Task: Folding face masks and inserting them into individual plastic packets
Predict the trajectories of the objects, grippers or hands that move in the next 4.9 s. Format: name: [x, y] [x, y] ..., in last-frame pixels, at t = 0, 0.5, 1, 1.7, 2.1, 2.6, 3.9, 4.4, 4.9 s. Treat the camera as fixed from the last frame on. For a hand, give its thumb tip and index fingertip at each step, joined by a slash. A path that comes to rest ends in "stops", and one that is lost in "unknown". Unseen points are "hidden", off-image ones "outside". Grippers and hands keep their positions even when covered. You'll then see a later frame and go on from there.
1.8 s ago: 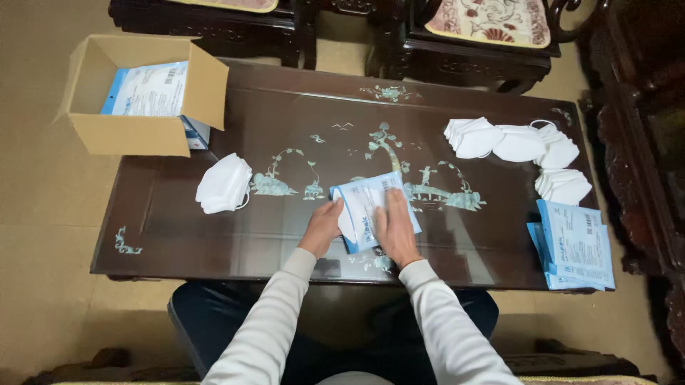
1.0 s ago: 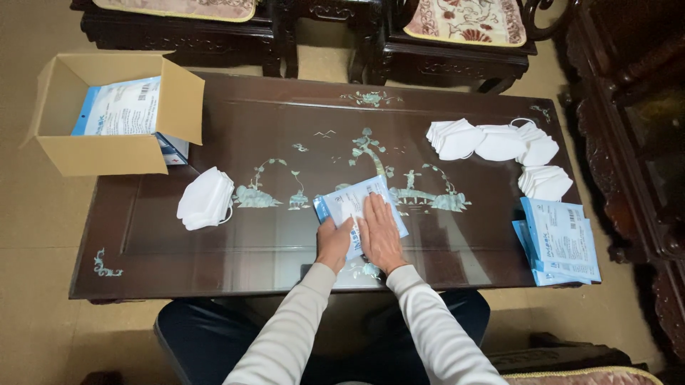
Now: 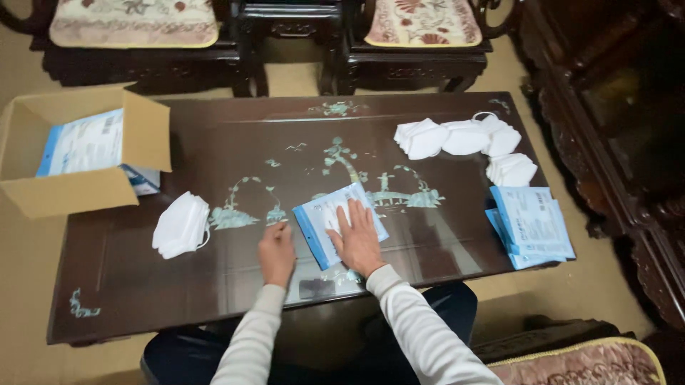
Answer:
blue and white plastic mask packet: [339, 225] [414, 207] [415, 207] [414, 207] [414, 208] [412, 208] [412, 208] [412, 207] [397, 209]
white face mask: [181, 222] [181, 222] [184, 220] [251, 211] [309, 216] [308, 213] [310, 225] [310, 227] [315, 230]
left hand: [285, 226]/[284, 222] [291, 229]/[288, 226] [176, 236]/[156, 232] [234, 222]/[230, 234] [298, 223]/[299, 220] [302, 220]/[306, 223] [310, 218]/[305, 220] [308, 220]/[304, 219] [311, 225]/[310, 222]
right hand: [327, 231]/[338, 207] [404, 210]/[413, 193] [402, 208]/[412, 193] [402, 208]/[412, 194] [400, 210]/[417, 192] [319, 222]/[317, 224] [326, 217]/[331, 210] [379, 216]/[397, 199] [381, 217]/[384, 214]

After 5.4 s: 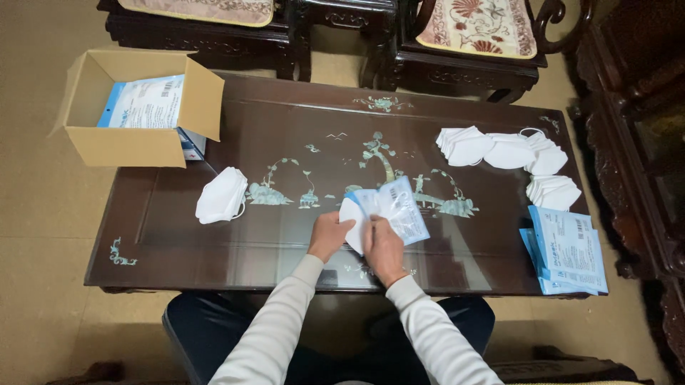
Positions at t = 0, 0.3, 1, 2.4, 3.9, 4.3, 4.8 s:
blue and white plastic mask packet: [390, 214] [378, 220] [380, 219] [378, 220] [448, 218] stops
white face mask: [222, 195] [222, 195] [222, 195] [222, 195] [223, 193] [311, 191] [347, 204]
left hand: [353, 223]/[349, 224] [340, 211]/[339, 214] [380, 218]/[367, 221] [347, 212]/[342, 209] [219, 207]/[190, 190] [299, 201]/[294, 205] [333, 209]/[334, 207]
right hand: [367, 224]/[370, 228] [379, 214]/[390, 198] [380, 220]/[389, 197] [369, 222]/[378, 201] [437, 217]/[445, 202] stops

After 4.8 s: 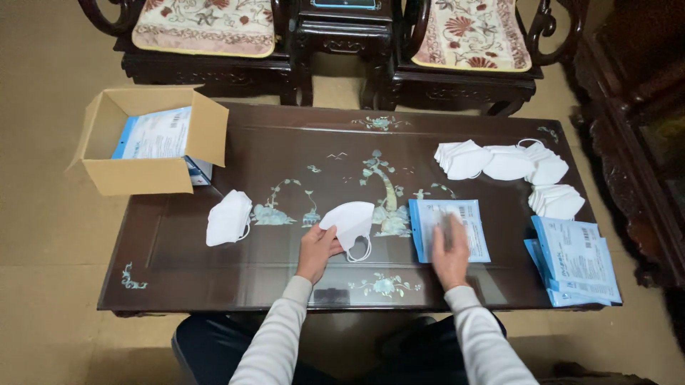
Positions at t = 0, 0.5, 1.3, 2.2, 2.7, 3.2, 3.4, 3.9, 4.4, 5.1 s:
blue and white plastic mask packet: [449, 231] [449, 231] [449, 231] [446, 231] [446, 230] [396, 230] [384, 232] [368, 236] stops
white face mask: [348, 221] [344, 215] [346, 224] [343, 232] [346, 233] [359, 241] [352, 239] hidden hidden hidden
left hand: [334, 227]/[336, 225] [346, 227]/[345, 231] [343, 235]/[345, 232] [341, 224]/[337, 224] [339, 227]/[338, 225] [356, 236]/[352, 236] [354, 236]/[352, 237] [368, 225]/[366, 229] [364, 235]/[358, 237] [359, 233]/[352, 242]
right hand: [436, 228]/[449, 215] [353, 225]/[353, 231] [357, 229]/[355, 229] [422, 225]/[431, 217] [421, 235]/[425, 235] [382, 240]/[383, 241] [364, 244]/[367, 247] [375, 236]/[383, 215] [370, 240]/[376, 216] [366, 242]/[371, 220]

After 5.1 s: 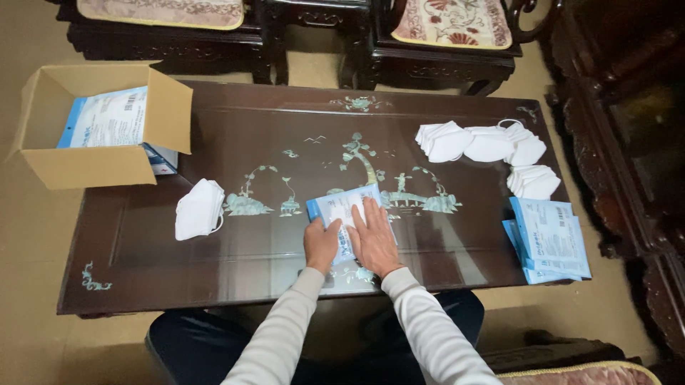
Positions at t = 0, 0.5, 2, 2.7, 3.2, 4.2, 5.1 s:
blue and white plastic mask packet: [350, 224] [388, 215] [438, 215] stops
white face mask: [199, 209] [199, 209] [203, 204] [201, 204] [326, 204] [328, 206] [325, 217]
left hand: [341, 220]/[334, 229] [291, 222]/[289, 218] [211, 222]/[178, 216] [206, 215]/[197, 218] [327, 214]/[323, 214] [326, 217]/[326, 216] [323, 213]/[320, 213]
right hand: [348, 229]/[353, 206] [383, 218]/[391, 200] [431, 218]/[439, 202] [429, 218]/[453, 203] [336, 213]/[336, 216] [334, 220]/[333, 220] [403, 201]/[410, 193]

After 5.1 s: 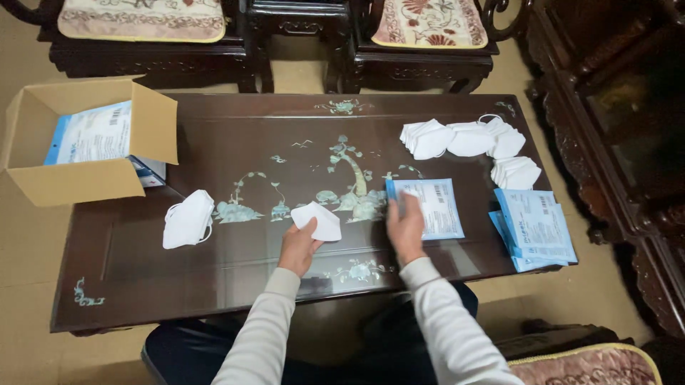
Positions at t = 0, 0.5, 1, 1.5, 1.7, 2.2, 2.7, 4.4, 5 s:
blue and white plastic mask packet: [425, 209] [425, 209] [366, 218] [348, 225] [349, 225] [350, 223] [350, 223] hidden hidden
white face mask: [318, 220] [320, 223] [334, 226] hidden hidden hidden hidden hidden hidden
left hand: [316, 217]/[312, 217] [314, 219]/[313, 217] [332, 228]/[330, 227] [331, 215]/[328, 219] [347, 220]/[337, 223] [339, 223]/[337, 227] [336, 222]/[333, 229] [193, 224]/[174, 227] [195, 227]/[168, 225]
right hand: [393, 200]/[399, 192] [401, 212]/[404, 212] [350, 226]/[352, 226] [348, 220]/[354, 198] [350, 221]/[355, 198] [347, 225]/[351, 201] [344, 226]/[347, 203] unknown

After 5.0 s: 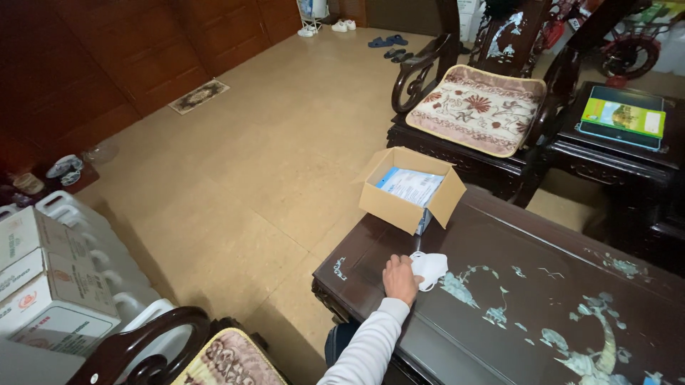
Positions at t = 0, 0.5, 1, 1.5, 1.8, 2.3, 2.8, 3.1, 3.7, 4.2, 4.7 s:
blue and white plastic mask packet: hidden hidden outside outside outside outside outside outside outside [576, 384] outside
white face mask: [430, 267] [469, 271] [545, 343] [542, 340] [540, 348] [527, 351] [536, 362] [537, 363] [531, 364] hidden hidden
left hand: [423, 281]/[408, 266] [453, 273]/[446, 277] [533, 345]/[528, 346] [533, 354]/[527, 352] [529, 355]/[530, 353] [533, 341]/[530, 341] [542, 355]/[532, 351] [539, 354]/[531, 351] [540, 367]/[531, 365] [572, 374]/[555, 368] [557, 378]/[545, 380]

